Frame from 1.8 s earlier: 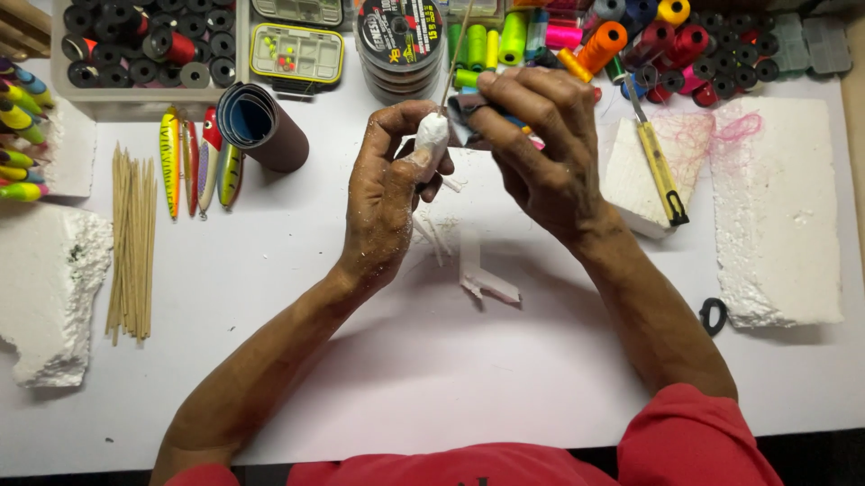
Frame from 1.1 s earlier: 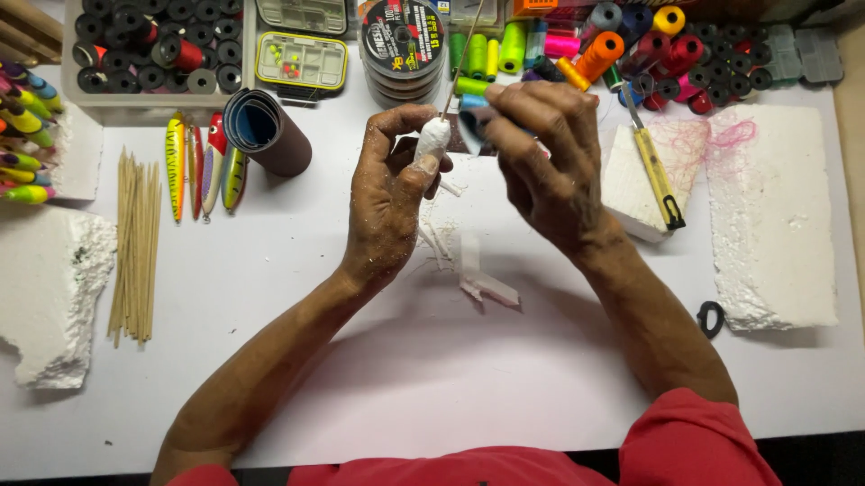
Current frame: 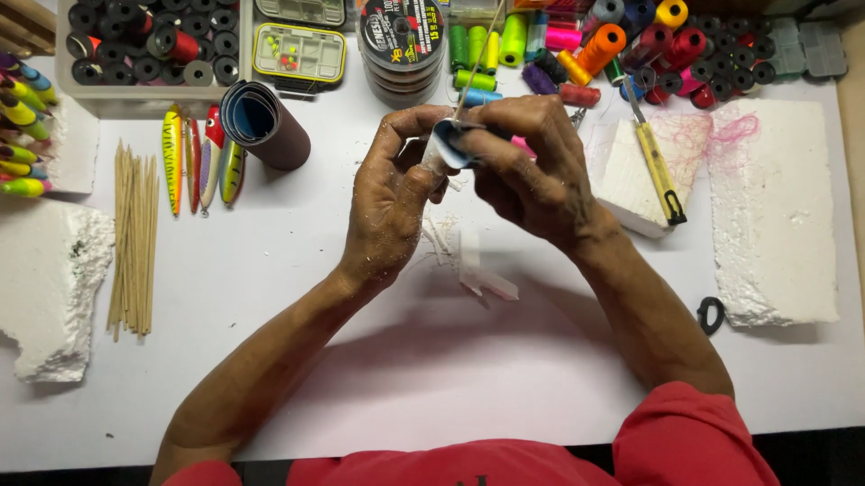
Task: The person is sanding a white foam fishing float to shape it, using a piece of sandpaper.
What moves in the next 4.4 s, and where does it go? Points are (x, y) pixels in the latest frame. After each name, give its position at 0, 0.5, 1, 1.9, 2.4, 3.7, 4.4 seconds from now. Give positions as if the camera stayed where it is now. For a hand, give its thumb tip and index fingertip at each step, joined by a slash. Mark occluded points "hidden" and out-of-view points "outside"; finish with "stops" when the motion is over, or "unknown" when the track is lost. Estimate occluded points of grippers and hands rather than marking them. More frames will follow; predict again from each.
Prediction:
white foam float on a wooden skewer: (435, 154) (439, 123) (433, 137) (434, 135) (439, 132) (440, 143) (434, 136)
brown sandpaper piece with blue backing: (453, 143) (457, 151) (474, 115) (469, 128) (474, 139) (473, 124) (466, 119)
left hand: (434, 158)/(447, 117) (438, 164)/(439, 107) (438, 155)/(430, 105) (438, 150)/(441, 105) (435, 150)/(446, 105) (428, 151)/(454, 113) (439, 153)/(436, 114)
right hand: (470, 152)/(460, 139) (465, 174)/(448, 155) (497, 131)/(471, 98) (470, 132)/(461, 112) (474, 150)/(464, 132) (475, 127)/(469, 112) (479, 133)/(458, 105)

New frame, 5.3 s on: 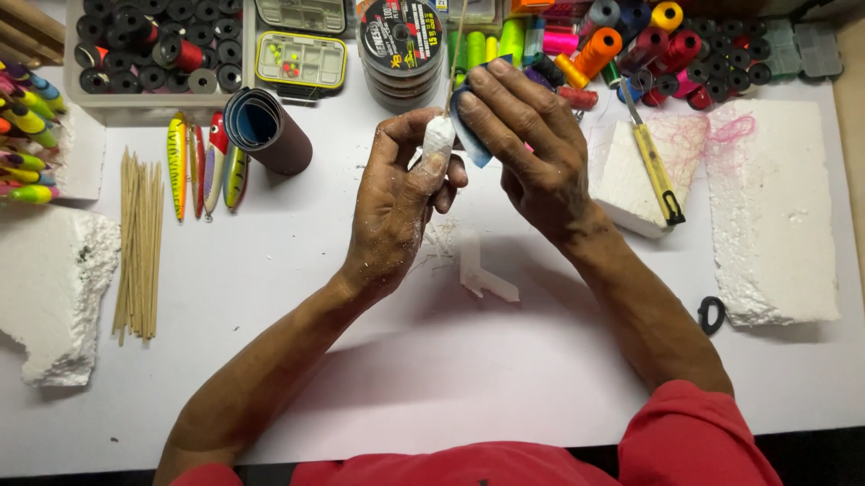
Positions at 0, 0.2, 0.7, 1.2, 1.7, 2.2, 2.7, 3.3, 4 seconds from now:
brown sandpaper piece with blue backing: (470, 121) (462, 145) (486, 120) (471, 146) (472, 110) (454, 145) (475, 132) (473, 133) (450, 145)
left hand: (436, 156)/(436, 119) (436, 155)/(438, 118) (430, 139)/(428, 115) (429, 146)/(440, 118) (429, 142)/(440, 117) (424, 149)/(441, 116) (431, 141)/(436, 115) (433, 140)/(438, 117) (429, 154)/(432, 118)
right hand: (489, 127)/(464, 98) (465, 152)/(453, 130) (502, 127)/(483, 94) (470, 149)/(463, 129) (494, 117)/(466, 85) (462, 158)/(444, 136) (475, 123)/(475, 106) (475, 124)/(472, 107) (452, 150)/(441, 134)

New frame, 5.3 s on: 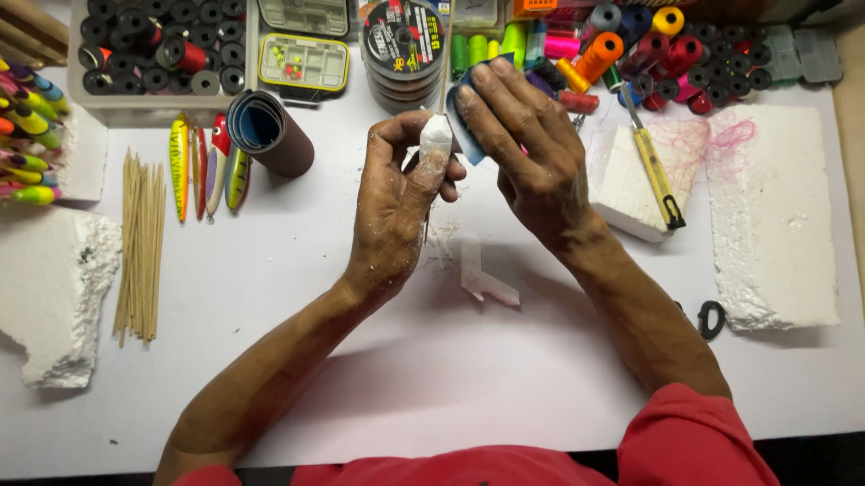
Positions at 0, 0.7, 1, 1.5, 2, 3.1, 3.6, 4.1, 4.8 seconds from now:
brown sandpaper piece with blue backing: (468, 119) (471, 138) (472, 137) (474, 118) (459, 150) (474, 114) (459, 151) (497, 102) (478, 128)
left hand: (436, 146)/(436, 128) (437, 155)/(437, 124) (437, 156)/(434, 125) (440, 159)/(429, 125) (417, 155)/(424, 122) (426, 159)/(429, 127) (428, 163)/(424, 123) (435, 157)/(435, 100) (442, 153)/(425, 104)
right hand: (489, 121)/(464, 92) (475, 135)/(470, 116) (482, 139)/(469, 116) (497, 121)/(471, 92) (471, 167)/(452, 139) (490, 117)/(468, 94) (466, 164)/(451, 136) (517, 110)/(511, 110) (451, 176)/(455, 120)

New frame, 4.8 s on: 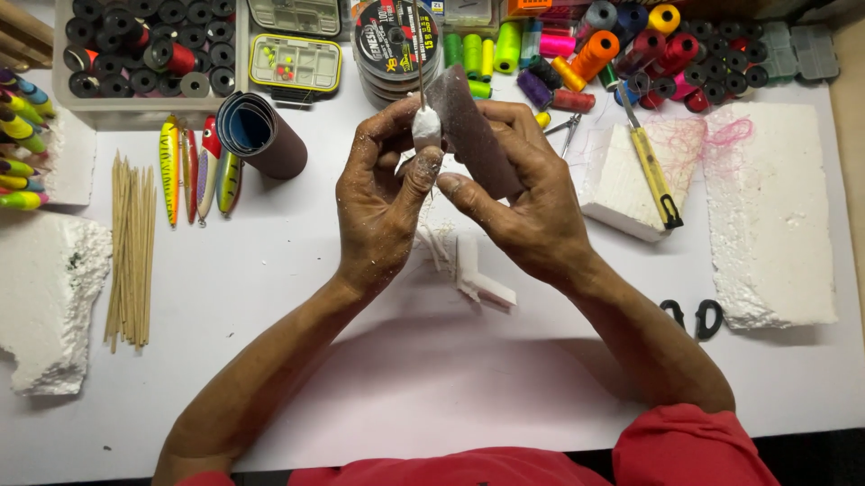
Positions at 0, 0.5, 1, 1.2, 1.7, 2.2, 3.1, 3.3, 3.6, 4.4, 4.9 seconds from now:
white foam float on a wooden skewer: (427, 131) (429, 131) (425, 129) (425, 127) (435, 136) (443, 142) (444, 136) (441, 142) (442, 147) (431, 135) (442, 144)
left hand: (434, 155)/(415, 105) (437, 153)/(416, 119) (431, 149)/(413, 116) (434, 148)/(413, 114) (440, 159)/(425, 128) (445, 169)/(435, 132) (432, 164)/(427, 129) (440, 166)/(428, 131) (443, 172)/(433, 137) (437, 155)/(419, 123) (444, 168)/(431, 130)
right hand: (444, 179)/(447, 122) (458, 169)/(448, 100) (452, 167)/(444, 100) (452, 167)/(445, 95) (456, 170)/(449, 103) (456, 164)/(452, 99) (464, 168)/(461, 83) (456, 169)/(454, 78) (455, 167)/(453, 84) (456, 183)/(452, 101) (464, 183)/(465, 92)

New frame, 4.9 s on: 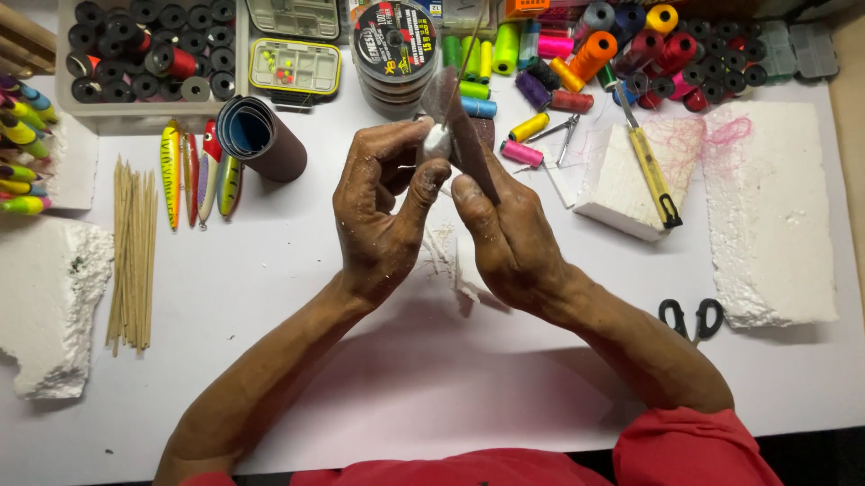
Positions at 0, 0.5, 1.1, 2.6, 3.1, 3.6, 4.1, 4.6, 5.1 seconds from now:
brown sandpaper piece with blue backing: (462, 132) (463, 124) (465, 123) (465, 109) (465, 127) (461, 130) (464, 129) (482, 101) (461, 124)
left hand: (438, 166)/(425, 129) (446, 178)/(435, 136) (443, 168)/(426, 126) (445, 173)/(439, 128) (439, 168)/(422, 110) (435, 159)/(422, 112) (431, 167)/(424, 125) (426, 156)/(420, 112) (437, 161)/(422, 114)
right hand: (458, 181)/(457, 90) (461, 175)/(458, 84) (461, 177)/(459, 97) (467, 161)/(464, 77) (462, 176)/(453, 96) (459, 178)/(453, 101) (462, 180)/(454, 104) (486, 154)/(511, 208) (462, 171)/(451, 101)

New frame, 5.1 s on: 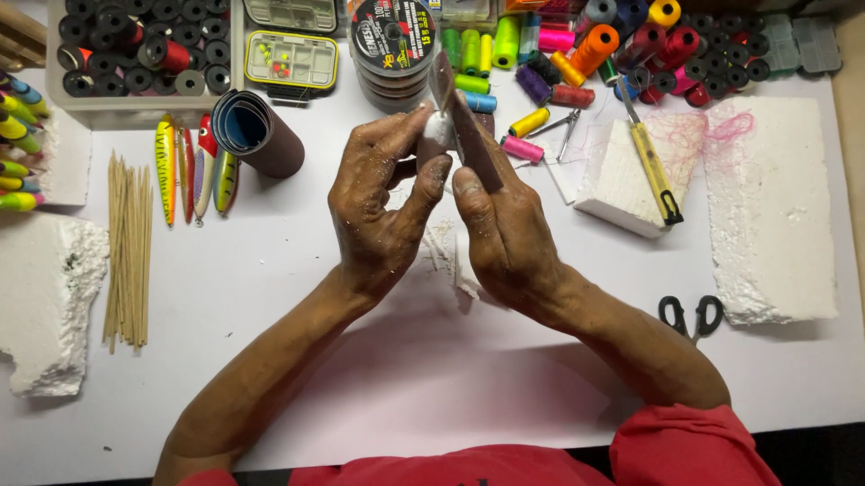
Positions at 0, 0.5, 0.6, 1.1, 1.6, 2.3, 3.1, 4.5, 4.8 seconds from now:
brown sandpaper piece with blue backing: (464, 123) (470, 121) (470, 121) (468, 132) (470, 130) (512, 88) (471, 116) (471, 118) (466, 128)
left hand: (438, 160)/(424, 113) (442, 165)/(433, 119) (442, 164)/(432, 115) (440, 160)/(428, 115) (438, 166)/(429, 119) (439, 162)/(430, 104) (445, 168)/(440, 127) (445, 168)/(441, 125) (438, 160)/(430, 117)
right hand: (464, 171)/(453, 100) (471, 171)/(460, 97) (469, 173)/(463, 97) (465, 181)/(458, 104) (464, 179)/(456, 100) (517, 143)/(545, 205) (471, 172)/(467, 99) (469, 170)/(464, 92) (464, 178)/(455, 106)

